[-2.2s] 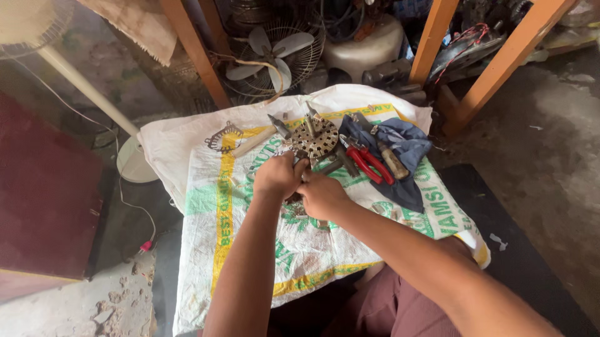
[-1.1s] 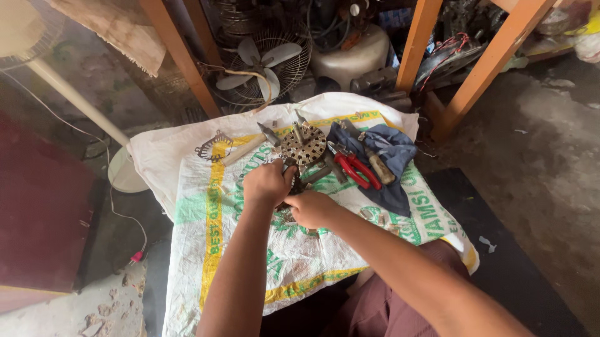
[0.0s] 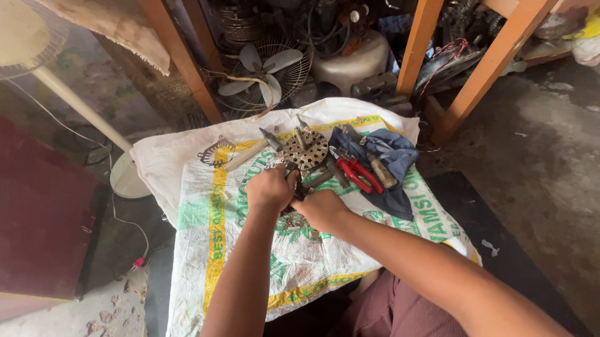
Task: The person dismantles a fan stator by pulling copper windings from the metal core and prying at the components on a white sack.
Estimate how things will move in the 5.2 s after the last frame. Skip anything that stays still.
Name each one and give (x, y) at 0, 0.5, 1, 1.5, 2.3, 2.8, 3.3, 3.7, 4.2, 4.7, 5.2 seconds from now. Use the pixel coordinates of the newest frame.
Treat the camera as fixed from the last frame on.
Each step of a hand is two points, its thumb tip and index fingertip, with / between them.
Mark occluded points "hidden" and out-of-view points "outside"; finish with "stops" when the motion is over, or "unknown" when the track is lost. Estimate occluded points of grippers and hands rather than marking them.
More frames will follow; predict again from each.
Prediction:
left hand: (295, 172)/(282, 179) (298, 172)/(284, 179) (297, 173)/(284, 180) (299, 172)/(286, 179) (298, 173)/(285, 179) (299, 172)/(284, 178) (302, 178)/(285, 179) (300, 183)/(282, 180) stops
right hand: (306, 210)/(300, 209) (296, 215)/(285, 205) (306, 215)/(289, 207) (310, 213)/(297, 209) (307, 212)/(295, 209) (302, 208)/(301, 206) (297, 204)/(297, 200) (292, 210)/(294, 205) (294, 212)/(294, 204) (293, 209)/(295, 203) (292, 207)/(294, 206)

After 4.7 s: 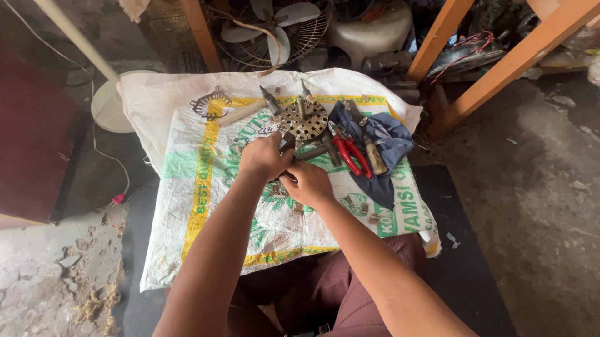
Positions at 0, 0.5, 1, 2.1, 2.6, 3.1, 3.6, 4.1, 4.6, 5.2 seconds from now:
slotted metal stator ring: (284, 157) (284, 158) (284, 156) (284, 156) (284, 157) (286, 158) (289, 158) (291, 158) (290, 171) (295, 172)
flat metal scraper blade: (290, 177) hidden hidden hidden hidden hidden hidden (301, 172) hidden hidden
left hand: (292, 153)/(277, 147) (291, 154)/(276, 148) (293, 154)/(280, 145) (293, 147)/(279, 148) (293, 150)/(282, 147) (292, 151)/(284, 151) (295, 151)/(286, 147) (297, 152)/(284, 146) (321, 187)/(303, 162) (305, 199)/(281, 163)
right hand: (283, 178)/(285, 172) (281, 175)/(284, 174) (281, 176)/(283, 174) (276, 175)/(273, 177) (289, 185)/(278, 175) (290, 180)/(279, 170) (287, 189)/(274, 175) (307, 179)/(308, 165) (305, 173)/(315, 171) (317, 170)/(314, 160)

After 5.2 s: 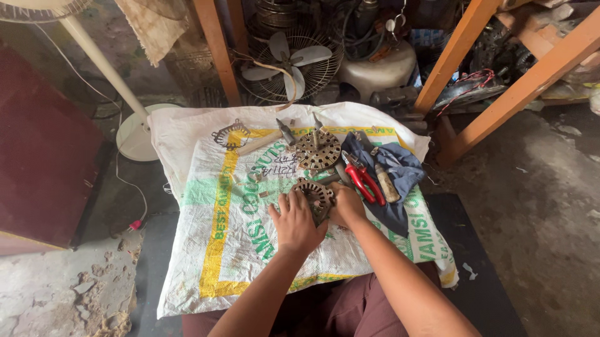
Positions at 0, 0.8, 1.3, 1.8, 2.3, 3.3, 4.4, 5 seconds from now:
slotted metal stator ring: (311, 199) (310, 199) (301, 186) (307, 180) (309, 174) (303, 175) (310, 173) (309, 172)
left hand: (321, 225)/(299, 190) (313, 219)/(298, 196) (308, 177)/(292, 180) (318, 173)/(305, 169) (317, 171)/(303, 168) (300, 167)/(294, 167) (320, 171)/(304, 170) (323, 168)/(305, 169)
right hand: (331, 198)/(328, 188) (321, 207)/(325, 200) (315, 209)/(316, 188) (317, 205)/(318, 197) (303, 193)/(302, 192) (315, 197)/(303, 178) (315, 201)/(302, 188) (304, 198)/(297, 188)

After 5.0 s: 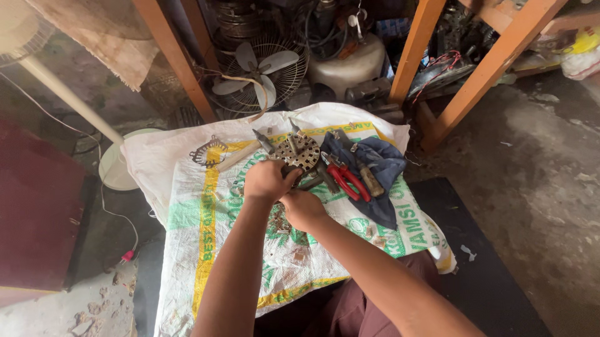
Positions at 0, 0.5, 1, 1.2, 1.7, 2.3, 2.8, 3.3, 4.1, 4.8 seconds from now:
right hand: (287, 206)/(278, 197) (293, 204)/(286, 200) (288, 204)/(282, 197) (289, 207)/(287, 204) (286, 198)/(288, 205) (281, 202)/(273, 199) (279, 208)/(276, 209) (279, 211)/(278, 213) (296, 208)/(285, 196) (281, 201)/(281, 206)

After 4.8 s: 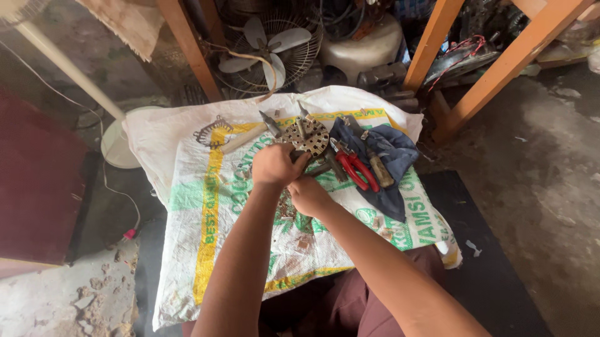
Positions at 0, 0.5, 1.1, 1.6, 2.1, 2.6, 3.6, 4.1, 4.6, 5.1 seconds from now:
left hand: (308, 157)/(291, 161) (305, 157)/(288, 161) (297, 162)/(281, 165) (306, 168)/(289, 164) (303, 158)/(289, 158) stops
right hand: (289, 185)/(289, 189) (293, 191)/(284, 186) (292, 192)/(282, 186) (289, 194)/(282, 190) (289, 192)/(284, 185) (284, 201)/(277, 195) (297, 177)/(292, 168) (298, 193)/(289, 188) (291, 193)/(286, 193) (290, 192)/(281, 185)

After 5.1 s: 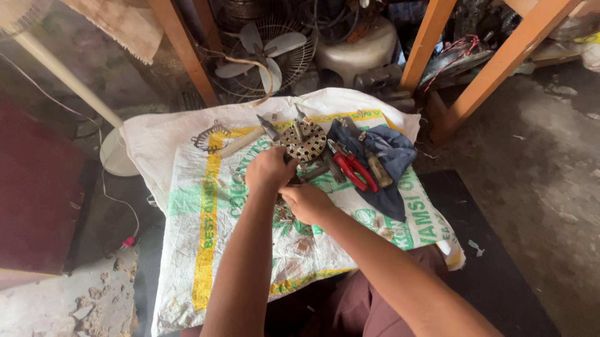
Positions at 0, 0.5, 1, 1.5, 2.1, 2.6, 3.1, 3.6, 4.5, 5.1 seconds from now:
slotted metal stator ring: (288, 173) (290, 177) (289, 175) (287, 174) (285, 177) (288, 175) (288, 174) (286, 174) (274, 167) (278, 192)
left hand: (299, 164)/(285, 163) (299, 164)/(286, 163) (300, 164)/(287, 163) (298, 162)/(285, 163) (295, 162)/(282, 163) (296, 160)/(283, 165) (297, 161)/(285, 163) (296, 160)/(282, 162) (282, 158)/(269, 161) (272, 216)/(255, 182)
right hand: (288, 198)/(279, 191) (285, 202)/(276, 194) (289, 196)/(279, 191) (290, 195)/(281, 187) (274, 198)/(267, 195) (280, 203)/(272, 199) (309, 194)/(290, 189) (314, 196)/(293, 193) (327, 190)/(328, 181) (319, 201)/(322, 198)

